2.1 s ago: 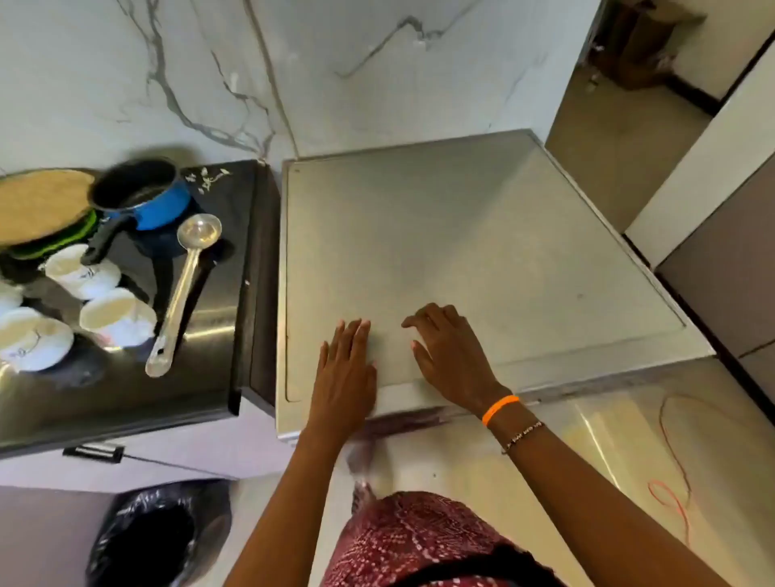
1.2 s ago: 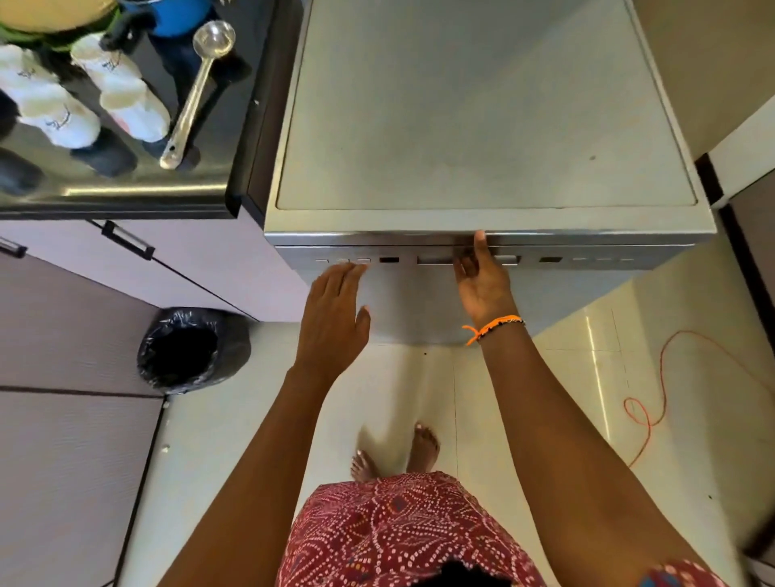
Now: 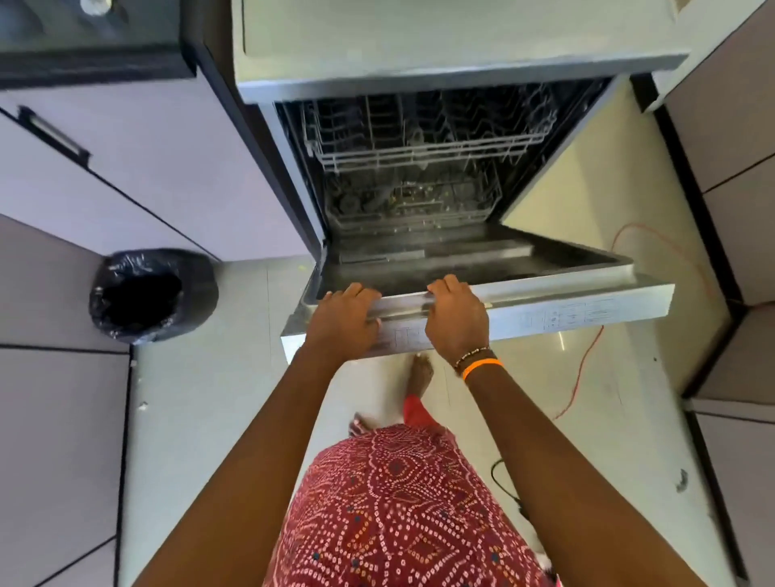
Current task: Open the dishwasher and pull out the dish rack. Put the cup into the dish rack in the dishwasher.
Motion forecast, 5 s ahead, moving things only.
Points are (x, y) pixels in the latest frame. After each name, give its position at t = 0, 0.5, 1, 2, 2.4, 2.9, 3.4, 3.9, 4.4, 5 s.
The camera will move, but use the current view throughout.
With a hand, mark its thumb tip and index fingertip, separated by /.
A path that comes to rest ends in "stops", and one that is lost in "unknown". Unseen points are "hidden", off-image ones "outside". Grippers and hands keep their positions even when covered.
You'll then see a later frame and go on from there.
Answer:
steel dishwasher door: (466, 284) (442, 333) (431, 350) (429, 341) stops
upper wire dish rack: (430, 127) hidden hidden (429, 131) (432, 141) (440, 198) (443, 237) (444, 246) stops
left hand: (376, 313)/(378, 289) (390, 438)/(393, 420) (388, 450)/(387, 429) (362, 230)/(359, 198) (364, 233)/(356, 195) (391, 329)/(391, 303) (399, 373)/(400, 355) (216, 341)/(226, 324) outside outside
right hand: (439, 315)/(433, 298) (439, 427)/(432, 421) (426, 457)/(422, 443) (396, 170)/(393, 131) (401, 188)/(404, 186) (416, 304)/(417, 312) (427, 354)/(420, 355) (249, 324)/(239, 328) outside outside

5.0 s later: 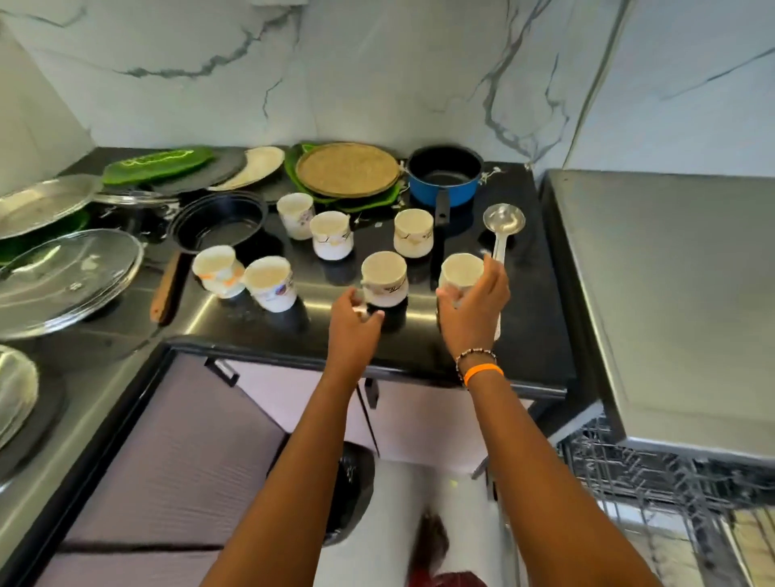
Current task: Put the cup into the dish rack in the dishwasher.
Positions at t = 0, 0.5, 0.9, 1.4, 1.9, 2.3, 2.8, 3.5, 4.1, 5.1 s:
white cup with pink flower: (460, 276) (465, 273) (532, 384) outside outside outside outside stops
white cup with branch pattern: (384, 278) (388, 272) (452, 341) (680, 576) outside outside outside stops
white cup with branch pattern: (332, 235) (332, 235) (332, 235) (332, 235) (332, 235) (332, 235) (332, 235) (332, 235) (332, 235) (474, 342)
white cup with branch pattern: (413, 232) (413, 232) (413, 232) (413, 232) (413, 232) (413, 232) (413, 232) (413, 232) (414, 230) (536, 389)
left hand: (381, 310)/(359, 285) (412, 284)/(379, 254) (482, 363)/(448, 314) outside/(693, 549) outside/(672, 585) outside/(653, 586) outside (423, 402)/(445, 388) (347, 267)/(322, 240) (495, 371)/(459, 328)
right hand: (441, 289)/(484, 257) (441, 279)/(486, 245) (498, 388)/(573, 359) outside outside outside outside (479, 392)/(467, 389) (396, 249)/(433, 227) (514, 406)/(559, 372)

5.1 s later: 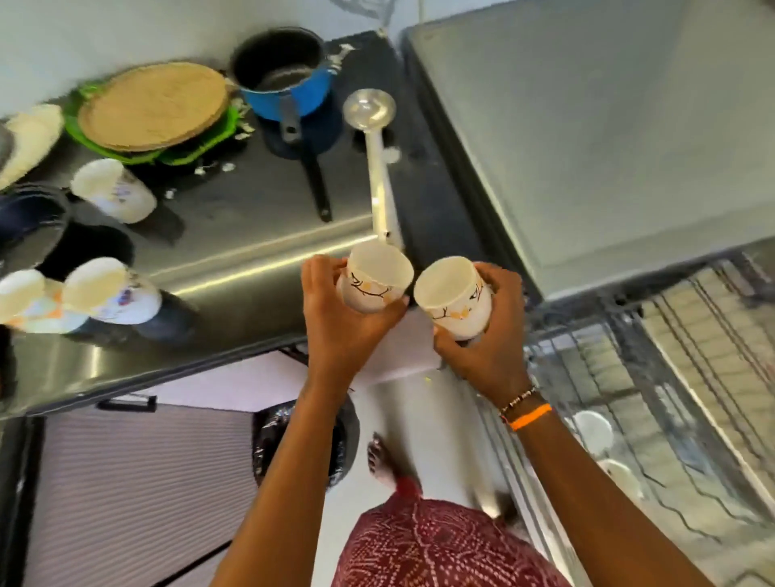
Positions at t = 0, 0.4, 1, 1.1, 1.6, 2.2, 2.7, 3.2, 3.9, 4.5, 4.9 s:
white cup with pink flower: (619, 481) (619, 481) (619, 481) (619, 481) (618, 485) (620, 487) (642, 474) (605, 480) (615, 480) stops
white cup with branch pattern: (591, 432) (591, 432) (591, 432) (591, 432) (591, 432) (595, 448) (620, 419) (600, 438) stops
white cup with branch pattern: (374, 275) (657, 391) (657, 403) (651, 406) (654, 408) (651, 410) (651, 410) (651, 410) (656, 409) (661, 395) (672, 400)
white cup with branch pattern: (454, 297) (693, 439) (665, 454) (664, 453) (670, 455) (670, 455) (670, 455) (670, 455) (653, 451) (661, 452) (655, 462)
left hand: (406, 296)/(353, 265) (664, 427)/(661, 358) (639, 411)/(673, 381) (635, 411)/(669, 383) (640, 412)/(645, 385) (622, 443)/(581, 408) (635, 431)/(609, 392) (585, 452)/(604, 417) (673, 426)/(639, 374) (653, 417)/(658, 376) (665, 423)/(675, 380)
right hand: (436, 326)/(470, 271) (669, 464)/(702, 420) (650, 467)/(674, 436) (649, 466)/(674, 436) (634, 484)/(635, 464) (633, 501)/(619, 463) (646, 467)/(647, 445) (610, 509)/(605, 462) (645, 456)/(663, 428) (652, 464)/(683, 436) (647, 471)/(676, 442)

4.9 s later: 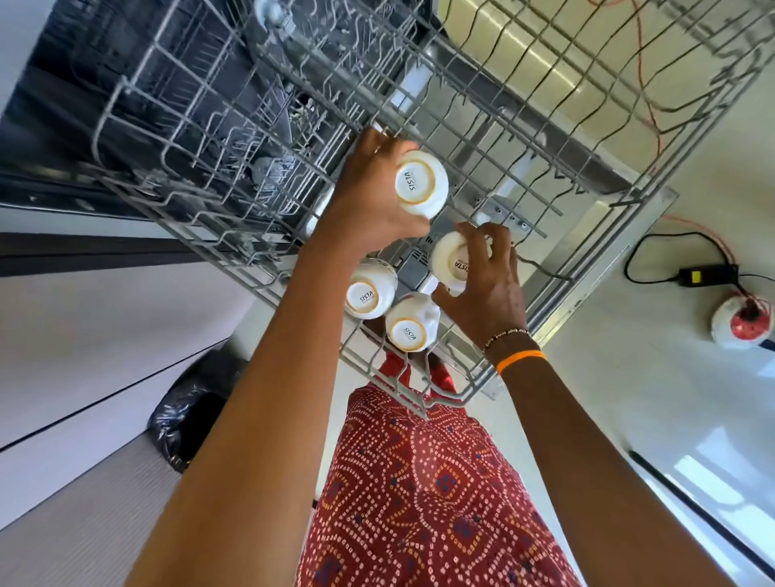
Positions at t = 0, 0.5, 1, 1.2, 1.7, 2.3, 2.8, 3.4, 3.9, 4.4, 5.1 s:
white cup with branch pattern: (419, 184) (420, 195) (417, 202) (418, 204) (412, 205) (412, 205) (412, 205) (412, 205) (412, 205) (412, 205) hidden
white cup with orange pattern: hidden hidden hidden hidden hidden outside outside outside outside (163, 297) (449, 176)
white cup with blue and red flowers: hidden hidden hidden hidden hidden outside outside outside outside (387, 305) (535, 192)
left hand: (420, 226)/(413, 149) (422, 233)/(412, 165) (423, 235)/(407, 168) (419, 229)/(402, 161) (381, 228)/(385, 192) outside outside outside outside (265, 340)/(166, 206) (438, 212)/(429, 134)
right hand: (439, 290)/(457, 229) (443, 282)/(457, 224) (444, 273)/(465, 212) (440, 272)/(467, 211) (439, 248)/(441, 228) outside outside outside outside (376, 344)/(418, 235) (507, 212)/(551, 165)

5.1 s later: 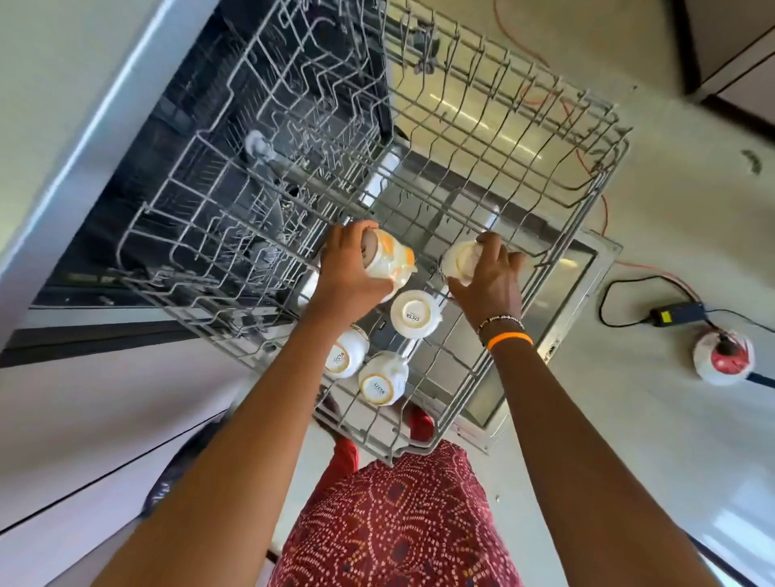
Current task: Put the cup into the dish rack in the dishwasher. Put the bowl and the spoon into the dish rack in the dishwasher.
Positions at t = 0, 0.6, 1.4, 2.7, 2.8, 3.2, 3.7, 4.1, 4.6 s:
white cup with orange pattern: (387, 258) (423, 232) (418, 236) stops
left hand: (388, 283)/(375, 226) (398, 249)/(429, 196) (255, 294)/(261, 266) outside outside outside outside outside outside
right hand: (448, 278)/(477, 239) (465, 273)/(478, 240) (296, 266)/(294, 264) outside outside outside outside outside outside

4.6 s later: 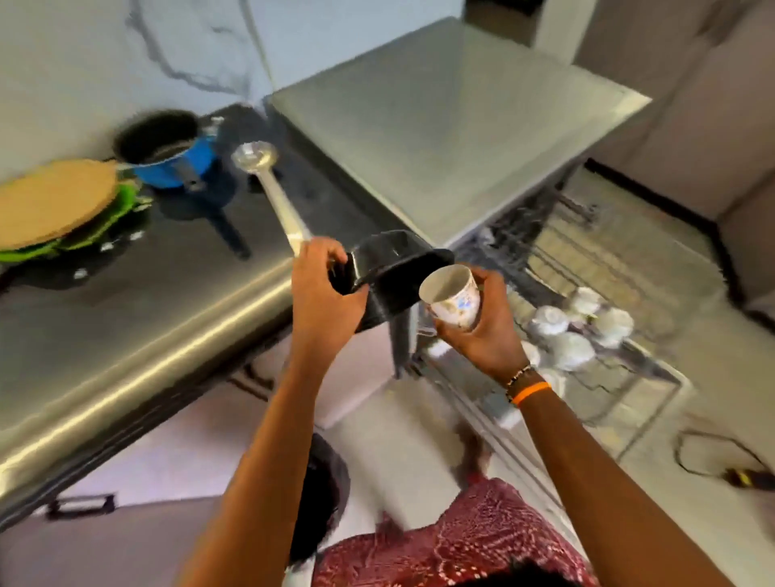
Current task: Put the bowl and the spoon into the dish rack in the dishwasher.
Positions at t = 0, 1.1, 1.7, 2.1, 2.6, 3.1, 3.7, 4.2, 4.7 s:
white cup with small floral pattern: (452, 298) (633, 293) (635, 301) (635, 301) (635, 301) (635, 301) (635, 301) hidden hidden
black plastic bowl: (390, 276) (594, 255) (573, 259) (550, 240) (505, 248) (508, 243) (507, 241) (507, 241) hidden
left hand: (358, 287)/(349, 262) (616, 251)/(582, 237) (589, 283)/(594, 249) (550, 271)/(546, 240) (532, 274)/(517, 255) (540, 259)/(528, 247) (470, 290)/(473, 276) (231, 419)/(240, 406) outside
right hand: (434, 320)/(460, 276) (623, 295)/(643, 287) (625, 262)/(613, 268) (583, 262)/(588, 251) (548, 256)/(541, 256) (544, 254)/(540, 251) (484, 274)/(485, 271) (244, 394)/(231, 404) (34, 446)/(12, 462)

